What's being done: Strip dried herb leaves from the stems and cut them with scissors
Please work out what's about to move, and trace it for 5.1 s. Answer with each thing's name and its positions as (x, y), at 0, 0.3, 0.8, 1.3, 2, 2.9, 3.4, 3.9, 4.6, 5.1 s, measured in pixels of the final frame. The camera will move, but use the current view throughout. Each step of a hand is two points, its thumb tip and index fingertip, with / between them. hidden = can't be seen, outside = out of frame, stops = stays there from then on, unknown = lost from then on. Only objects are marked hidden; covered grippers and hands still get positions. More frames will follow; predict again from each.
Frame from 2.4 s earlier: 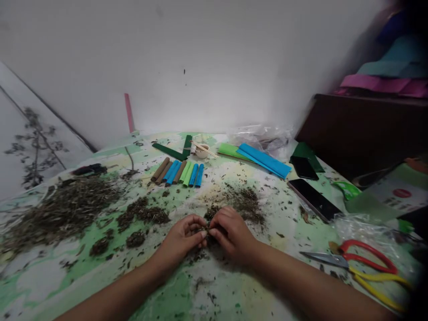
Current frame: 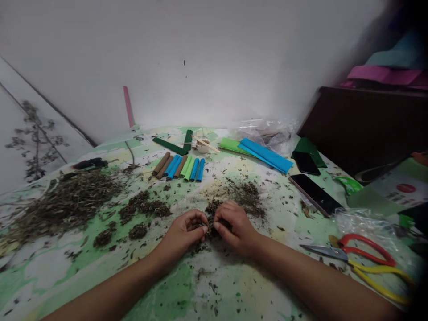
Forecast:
left hand: (211, 229)/(206, 225) (213, 227)/(211, 226) (213, 226)/(209, 228) (212, 223)/(210, 230) (214, 228)/(211, 228) (211, 224)/(209, 227) (211, 224)/(209, 229) (212, 223)/(210, 230) (212, 225)/(210, 216) (211, 224)/(208, 216)
right hand: (215, 225)/(217, 229) (214, 224)/(216, 230) (212, 229)/(213, 229) (216, 226)/(216, 230) (215, 225)/(216, 228) (216, 227)/(214, 228) (213, 225)/(213, 228) (212, 226)/(206, 225) (217, 225)/(216, 229) (213, 227)/(207, 228)

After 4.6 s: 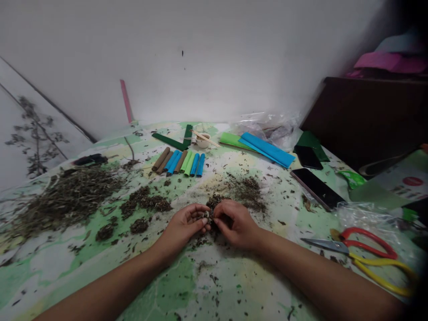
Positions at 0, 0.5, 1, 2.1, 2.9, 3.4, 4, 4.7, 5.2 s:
left hand: (212, 219)/(210, 211) (211, 219)/(208, 210) (211, 219)/(208, 212) (211, 223)/(208, 213) (211, 224)/(208, 213) (210, 217)/(208, 213) (210, 219)/(206, 215) (209, 217)/(206, 214) (209, 214)/(208, 220)
right hand: (217, 219)/(216, 223) (214, 221)/(207, 222) (216, 219)/(212, 222) (214, 220)/(211, 223) (212, 219)/(209, 222) (216, 216)/(212, 220) (213, 216)/(212, 219) (215, 212)/(218, 218) (214, 213)/(218, 219)

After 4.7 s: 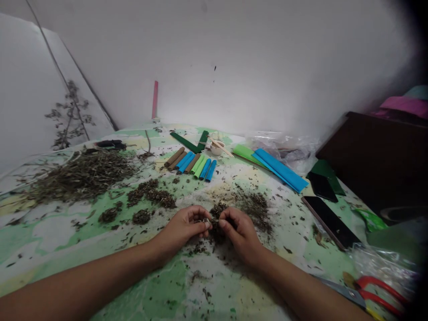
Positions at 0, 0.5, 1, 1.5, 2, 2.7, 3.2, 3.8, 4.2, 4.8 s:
left hand: (214, 224)/(211, 220) (215, 220)/(212, 227) (215, 228)/(210, 235) (214, 226)/(215, 226) (216, 232)/(213, 233) (214, 230)/(216, 228) unknown
right hand: (220, 221)/(222, 227) (220, 221)/(222, 228) (217, 228)/(208, 221) (225, 210)/(224, 214) (217, 224)/(215, 229) (180, 201)/(167, 204) (145, 164)/(139, 167) (216, 223)/(212, 224) (219, 221)/(217, 227) (219, 221)/(219, 226)

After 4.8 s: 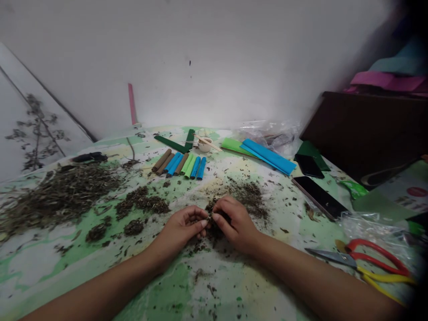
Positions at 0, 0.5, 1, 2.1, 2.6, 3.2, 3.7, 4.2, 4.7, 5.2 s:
left hand: (211, 221)/(208, 218) (211, 224)/(208, 220) (212, 224)/(208, 221) (208, 221)/(206, 217) (207, 220)/(205, 218) (206, 214)/(206, 206) (207, 219)/(208, 215) (208, 220)/(208, 212) (210, 221)/(209, 222) (211, 220)/(209, 220)
right hand: (214, 216)/(215, 221) (217, 212)/(224, 223) (214, 218)/(215, 224) (210, 219)/(209, 223) (206, 212)/(204, 216) (82, 170)/(79, 177) (209, 214)/(204, 217) (211, 219)/(209, 223) (212, 217)/(209, 221) (214, 213)/(211, 219)

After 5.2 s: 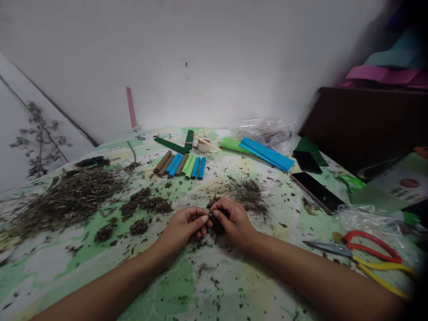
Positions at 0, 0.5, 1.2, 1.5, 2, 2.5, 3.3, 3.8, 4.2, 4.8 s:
right hand: (215, 211)/(212, 216) (213, 215)/(214, 220) (213, 215)/(214, 221) (214, 214)/(213, 219) (214, 216)/(213, 221) (213, 216)/(212, 221) (215, 214)/(216, 219) (213, 217)/(214, 222) stops

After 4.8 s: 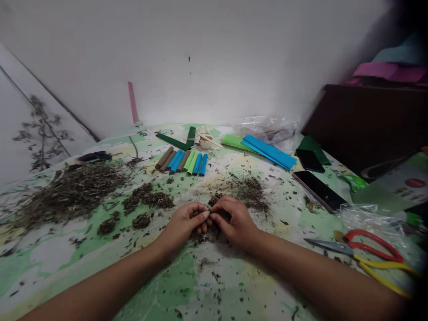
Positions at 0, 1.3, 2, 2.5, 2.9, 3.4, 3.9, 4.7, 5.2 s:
small dried herb sprig: (210, 212) (211, 212) (212, 213) (210, 214) (212, 213) (211, 216) (211, 212) (209, 210) (38, 166)
right hand: (215, 215)/(212, 217) (215, 211)/(215, 217) (215, 209)/(218, 216) (218, 207)/(219, 214) (216, 210)/(217, 217) (216, 208)/(218, 216) (214, 208)/(218, 217) (215, 204)/(218, 212) (45, 173)/(50, 178)

